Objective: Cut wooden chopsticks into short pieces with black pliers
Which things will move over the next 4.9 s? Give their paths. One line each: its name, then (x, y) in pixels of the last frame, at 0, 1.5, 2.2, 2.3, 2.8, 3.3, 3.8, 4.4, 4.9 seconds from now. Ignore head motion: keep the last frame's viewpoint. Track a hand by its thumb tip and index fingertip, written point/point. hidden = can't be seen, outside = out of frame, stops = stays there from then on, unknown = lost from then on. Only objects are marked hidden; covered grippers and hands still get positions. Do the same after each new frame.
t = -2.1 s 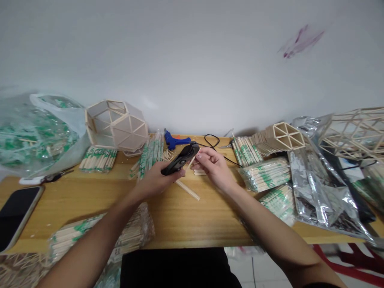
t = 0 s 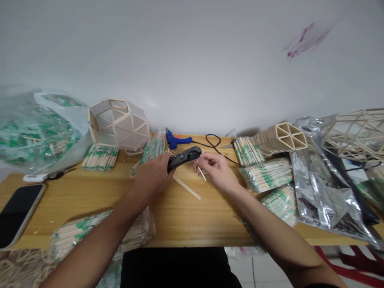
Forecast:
black pliers: (182, 158) (181, 158) (181, 158) (179, 157) (176, 150) (156, 140) (140, 135) (132, 134) (154, 142)
short wooden chopstick piece: (200, 171) (198, 165) (196, 165) (195, 164) (196, 165) (181, 155) (170, 151) (170, 152) (176, 158)
pale flat stick: (187, 188) (187, 188) (187, 188) (187, 188) (187, 188) (187, 188) (178, 179) (189, 163) (182, 163)
left hand: (172, 165)/(169, 163) (171, 165)/(169, 160) (172, 166)/(169, 164) (176, 163)/(170, 167) (184, 165)/(180, 174) (172, 152)/(169, 155) (160, 145)/(156, 148) (156, 144)/(150, 147) (167, 151)/(163, 154)
right hand: (192, 160)/(195, 167) (192, 161)/(194, 165) (192, 162)/(193, 164) (192, 161)/(190, 159) (193, 159)/(190, 149) (191, 159)/(198, 161) (177, 190)/(181, 180) (195, 167)/(189, 165) (190, 168)/(181, 165)

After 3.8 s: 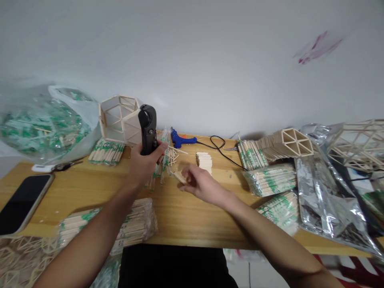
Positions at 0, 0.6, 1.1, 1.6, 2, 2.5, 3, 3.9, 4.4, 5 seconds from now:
black pliers: (148, 132) (141, 131) (161, 139) (168, 143) (183, 155) (185, 156) (185, 156) (184, 156) (169, 152) (183, 160)
short wooden chopstick piece: (176, 150) (176, 151) (182, 157) (195, 151) (195, 150) (195, 150) (194, 149) (194, 149) (184, 142) (194, 155)
pale flat stick: (182, 178) (195, 162) (187, 162) (205, 166) (202, 161) (203, 160) (203, 160) (202, 159) (185, 175) (196, 183)
left hand: (167, 143)/(163, 146) (163, 142)/(158, 145) (173, 150)/(169, 153) (174, 149)/(173, 147) (183, 162)/(187, 146) (185, 163)/(189, 146) (186, 163)/(189, 148) (184, 162)/(178, 162) (171, 150)/(163, 163) (183, 162)/(171, 168)
right hand: (181, 189)/(184, 179) (200, 167)/(194, 165) (195, 168)/(186, 164) (200, 158)/(196, 161) (201, 156)/(198, 165) (201, 156)/(202, 169) (202, 156)/(203, 169) (200, 156)/(198, 166) (188, 178)/(183, 176) (197, 169)/(194, 156)

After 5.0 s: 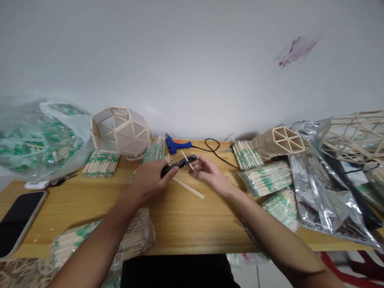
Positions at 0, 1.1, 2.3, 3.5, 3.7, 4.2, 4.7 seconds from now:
black pliers: (178, 166) (181, 172) (181, 165) (181, 167) (181, 167) (181, 166) (183, 176)
short wooden chopstick piece: (188, 161) (198, 169) (190, 160) (189, 162) (190, 162) (190, 162) (196, 173)
left hand: (177, 168)/(167, 175) (182, 175)/(170, 180) (179, 169)/(170, 171) (179, 171)/(172, 172) (179, 171)/(171, 175) (180, 170)/(169, 177) (186, 177)/(173, 184)
right hand: (192, 174)/(188, 162) (199, 155)/(193, 164) (190, 167)/(194, 169) (192, 169)/(192, 175) (193, 169)/(193, 175) (191, 169)/(191, 171) (192, 167)/(193, 168)

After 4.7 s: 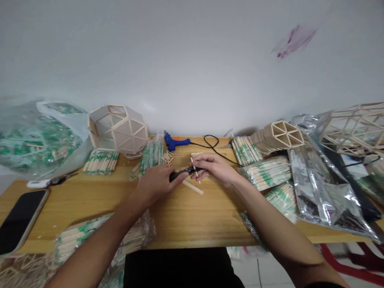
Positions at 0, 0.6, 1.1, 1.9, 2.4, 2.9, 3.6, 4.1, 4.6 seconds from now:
black pliers: (182, 173) (175, 157) (177, 160) (167, 149) (169, 153) (173, 154) (173, 154) (173, 154) (165, 147)
short wooden chopstick piece: (194, 170) (197, 159) (188, 183) (202, 154) (202, 154) (202, 151) (198, 155) (198, 155) hidden
left hand: (185, 173)/(173, 181) (175, 159)/(165, 173) (182, 171)/(176, 175) (163, 156)/(158, 160) (166, 160)/(162, 162) (169, 162)/(164, 166) (169, 162)/(164, 166) (168, 162)/(164, 166) (163, 153)/(160, 164)
right hand: (190, 164)/(191, 164) (195, 156)/(196, 157) (179, 179)/(183, 180) (199, 155)/(200, 149) (200, 153)/(202, 150) (200, 151)/(200, 148) (202, 157)/(196, 158) (203, 159)/(196, 158) (227, 143)/(226, 143)

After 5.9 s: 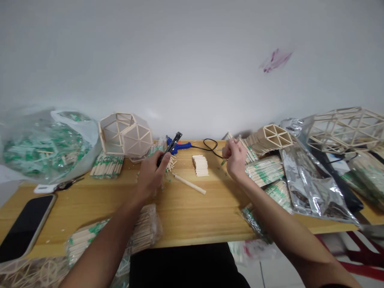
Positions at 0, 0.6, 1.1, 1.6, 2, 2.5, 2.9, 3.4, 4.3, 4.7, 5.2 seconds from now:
black pliers: (170, 149) (162, 147) (167, 150) (138, 144) (117, 140) (128, 140) (154, 142) (144, 142) (162, 142) (177, 155) (182, 160)
long wooden chopstick: (230, 139) (207, 149) (192, 170) (184, 158) (175, 149) (186, 171) (193, 164) (203, 149) (220, 157) (216, 175) (216, 176)
long wooden chopstick: (230, 139) (208, 148) (193, 169) (185, 157) (176, 146) (188, 164) (193, 162) (198, 153) (207, 152) stops
clear and green chopstick wrapper: (231, 142) (209, 151) (195, 170) (211, 164) (210, 149) (162, 162) hidden hidden hidden hidden hidden
left hand: (170, 153)/(167, 163) (171, 155)/(168, 163) (178, 162)/(170, 173) (153, 149)/(151, 153) (141, 143)/(137, 154) (151, 148)/(146, 158) (164, 152)/(161, 163) (160, 149)/(160, 154) (161, 150)/(165, 158) (177, 160)/(173, 159) (183, 166)/(178, 163)

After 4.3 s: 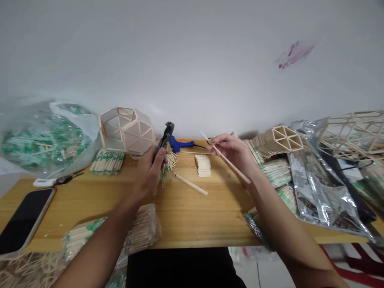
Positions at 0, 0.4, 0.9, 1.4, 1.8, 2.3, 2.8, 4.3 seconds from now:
black pliers: (164, 140) (179, 154) (185, 159) (187, 162) (186, 162) stops
long wooden chopstick: (226, 159) (220, 177) (221, 179) (216, 175) (216, 175) (215, 177) stops
left hand: (163, 149)/(167, 157) (180, 160)/(175, 158) (185, 166)/(180, 163) (185, 169)/(181, 165) (184, 169)/(180, 164) (183, 167)/(176, 169) (183, 165)/(175, 171) (181, 165)/(177, 166)
right hand: (217, 142)/(214, 142) (199, 158)/(198, 152) (201, 159)/(200, 156) (200, 162)/(200, 161) (200, 162)/(199, 161) (198, 161)/(199, 163) (197, 160)/(197, 163) (198, 161)/(196, 169)

